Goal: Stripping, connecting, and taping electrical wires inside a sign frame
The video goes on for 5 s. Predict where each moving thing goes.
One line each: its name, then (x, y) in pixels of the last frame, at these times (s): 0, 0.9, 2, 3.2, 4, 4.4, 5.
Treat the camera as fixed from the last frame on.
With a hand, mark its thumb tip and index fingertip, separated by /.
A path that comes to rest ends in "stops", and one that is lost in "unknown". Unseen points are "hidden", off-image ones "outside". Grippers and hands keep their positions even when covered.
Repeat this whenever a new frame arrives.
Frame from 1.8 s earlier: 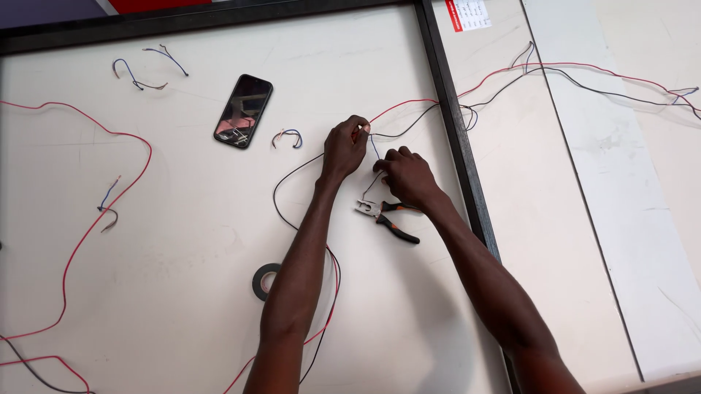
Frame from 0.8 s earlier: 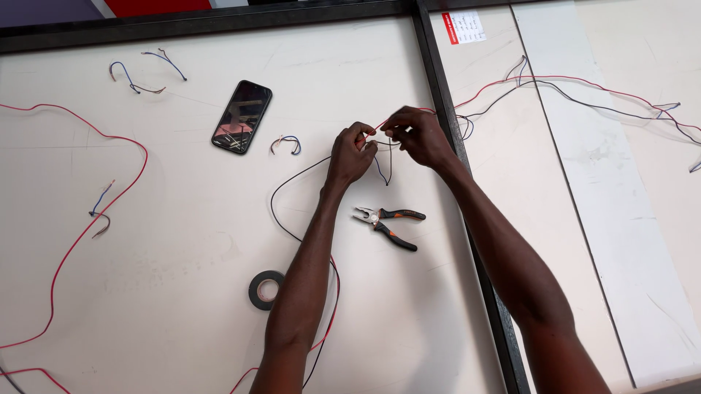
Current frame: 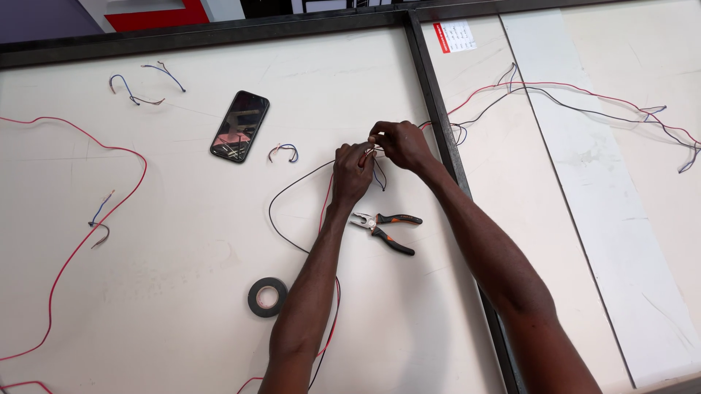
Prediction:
short blue and black wire piece: (381, 181) (371, 167) (382, 180) stops
right hand: (375, 139)/(373, 138) (375, 158)/(375, 157) (375, 148)/(377, 151) (387, 165)/(381, 150) (381, 172)/(376, 156) (379, 151)/(380, 152) (378, 162)/(379, 160)

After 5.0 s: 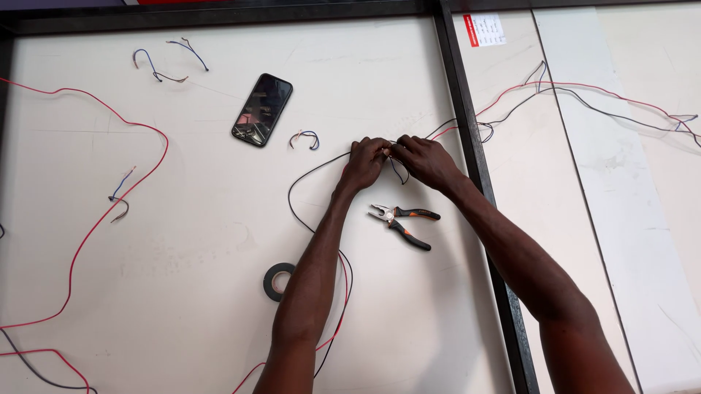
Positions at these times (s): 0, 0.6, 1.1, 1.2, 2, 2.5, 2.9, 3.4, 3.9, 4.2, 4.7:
right hand: (397, 154)/(398, 152) (401, 160)/(395, 147) (392, 145)/(399, 148) (391, 136)/(395, 140) (402, 153)/(396, 140) (388, 143)/(400, 147) (395, 144)/(393, 137) (392, 146)/(392, 146) (400, 155)/(398, 163) (396, 145)/(399, 148) (404, 153)/(402, 155)

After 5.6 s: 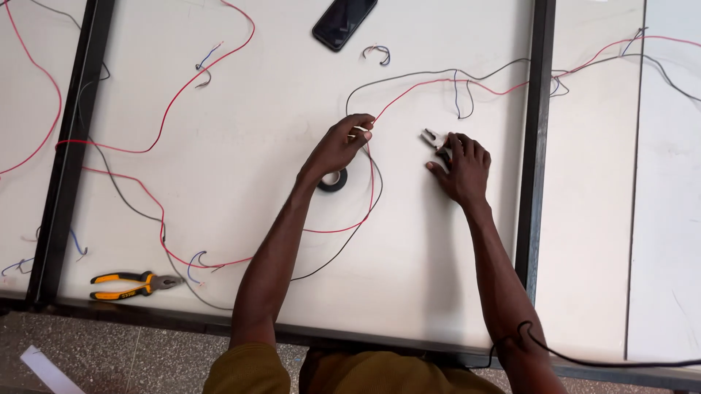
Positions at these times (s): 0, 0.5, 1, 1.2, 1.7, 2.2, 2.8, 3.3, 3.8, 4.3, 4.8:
black and orange pliers: (440, 148) (412, 233) (387, 262) (395, 269) (380, 250) (344, 213) (383, 165) (347, 123) (350, 151) stops
long red wire: (375, 120) (365, 233) (378, 263) (376, 278) (330, 243) (307, 205) (286, 109) (329, 117) stops
long black wire: (348, 104) (379, 211) (405, 215) (373, 254) (325, 220) (382, 174) (290, 90) (343, 84) (354, 40) (324, 67) (342, 67)
left hand: (369, 136)/(372, 118) (360, 242)/(359, 226) (362, 272)/(371, 252) (328, 289)/(332, 262) (275, 205)/(272, 196) (292, 194)/(306, 149) (257, 105)/(261, 97) (336, 84)/(334, 65) (347, 26)/(356, 60) (307, 59)/(286, 66) (333, 57)/(346, 65)
right hand: (427, 162)/(450, 135) (408, 226)/(405, 208) (381, 249)/(381, 244) (393, 256)/(393, 254) (375, 237)/(379, 235) (333, 205)/(343, 194) (370, 153)/(380, 142) (331, 116)/(336, 108) (343, 150)/(359, 138) (363, 64)/(367, 59) (366, 62)/(367, 62)

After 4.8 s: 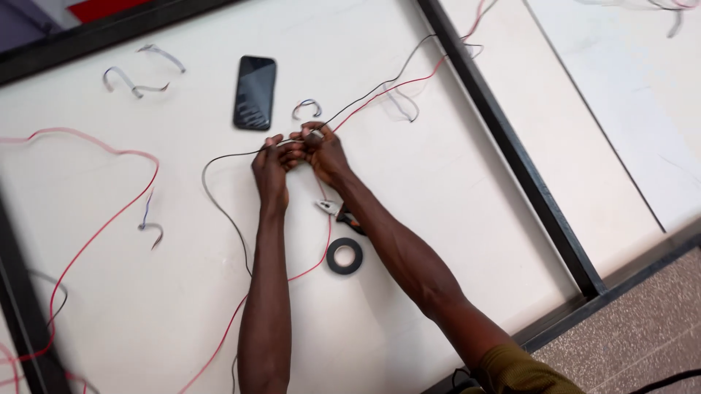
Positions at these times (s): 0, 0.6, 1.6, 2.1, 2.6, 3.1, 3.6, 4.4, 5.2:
black and orange pliers: (341, 214) (341, 214) (346, 212) (347, 209) (350, 203) stops
long black wire: (283, 142) (280, 136) (269, 130) (279, 115) (289, 116) (273, 103) (275, 110) (284, 94) (275, 99)
left hand: (270, 140)/(284, 138) (264, 134)/(274, 132) (259, 129)/(273, 127) (282, 106)/(291, 107) (304, 117)/(282, 100) (288, 113)/(291, 105) (281, 100)/(284, 101) (312, 112)/(319, 102) (276, 122)/(277, 128)
right hand: (302, 126)/(302, 124) (315, 154)/(310, 148) (346, 218)/(349, 198) (349, 223)/(347, 199) (328, 114)/(321, 103) (313, 104)/(309, 99) (307, 99)/(307, 101) (383, 39)/(382, 42) (333, 137)/(329, 133)

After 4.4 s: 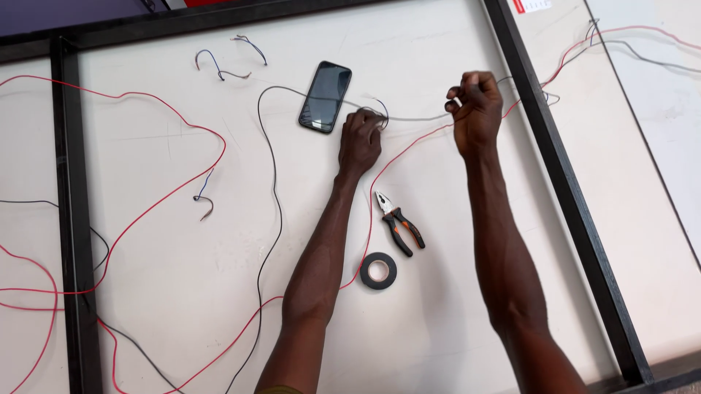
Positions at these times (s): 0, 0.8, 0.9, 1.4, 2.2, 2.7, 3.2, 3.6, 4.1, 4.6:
black and orange pliers: (395, 221) (395, 221) (395, 221) (395, 221) (395, 221) (395, 221) (391, 216) (408, 217) (362, 177) (346, 158)
long black wire: (356, 106) (347, 109) (347, 109) (347, 109) (354, 106) (343, 116) (338, 114) (330, 115) (331, 121) (334, 121)
short blue and black wire piece: (381, 114) (368, 131) (364, 136) (373, 133) (378, 128) stops
left hand: (377, 129)/(387, 120) (343, 132)/(342, 137) (340, 138)/(336, 145) (333, 150)/(329, 157) (364, 111)/(355, 106) (345, 112)/(351, 113) (348, 113)/(351, 115) (327, 112)/(320, 111) (323, 114)/(326, 112) (326, 114)/(327, 111)
right hand: (470, 74)/(468, 77) (393, 157)/(390, 152) (392, 158)/(390, 153) (394, 157)/(391, 156) (383, 136)/(379, 132) (383, 171)/(380, 154) (386, 246)/(392, 204) (404, 227)/(395, 209) (359, 190)/(348, 164) (339, 166)/(338, 144)

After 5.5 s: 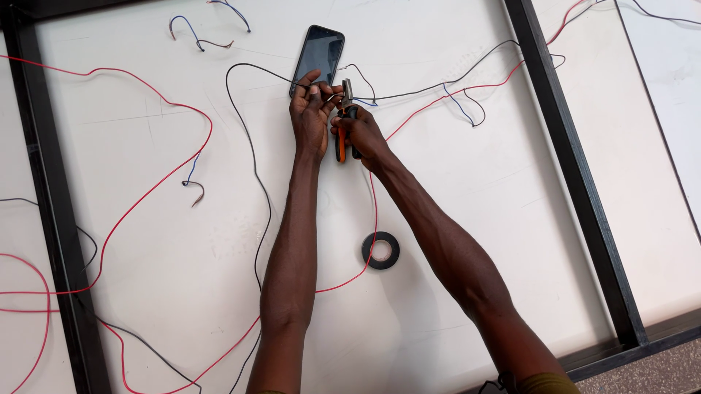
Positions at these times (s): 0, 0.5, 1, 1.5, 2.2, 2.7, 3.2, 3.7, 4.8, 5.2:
black and orange pliers: (346, 120) (356, 124) (359, 112) (363, 124) (343, 170) stops
long black wire: (332, 96) (339, 104) (342, 106) (353, 108) (349, 80) (355, 100) (357, 90) (366, 94) (375, 96) (363, 109)
short blue and black wire piece: (369, 93) (369, 93) (369, 93) (369, 93) (359, 80) (363, 84) (364, 83) (363, 80) (364, 79) (368, 88)
left hand: (316, 84)/(319, 72) (315, 82)/(326, 70) (304, 89)/(315, 85) (356, 103)/(353, 103) (346, 76)/(343, 84) (357, 112)/(360, 105) (367, 103)/(359, 86) (372, 103)/(366, 95) (372, 103)/(376, 98) (366, 109)/(364, 109)
right hand: (335, 121)/(341, 118) (340, 127)/(337, 118) (344, 126)/(346, 113) (350, 128)/(348, 113) (354, 108)/(358, 86) (365, 107)/(361, 109) (373, 87)/(367, 88) (374, 83)/(362, 80) (375, 86)/(369, 83) (371, 108)/(365, 105)

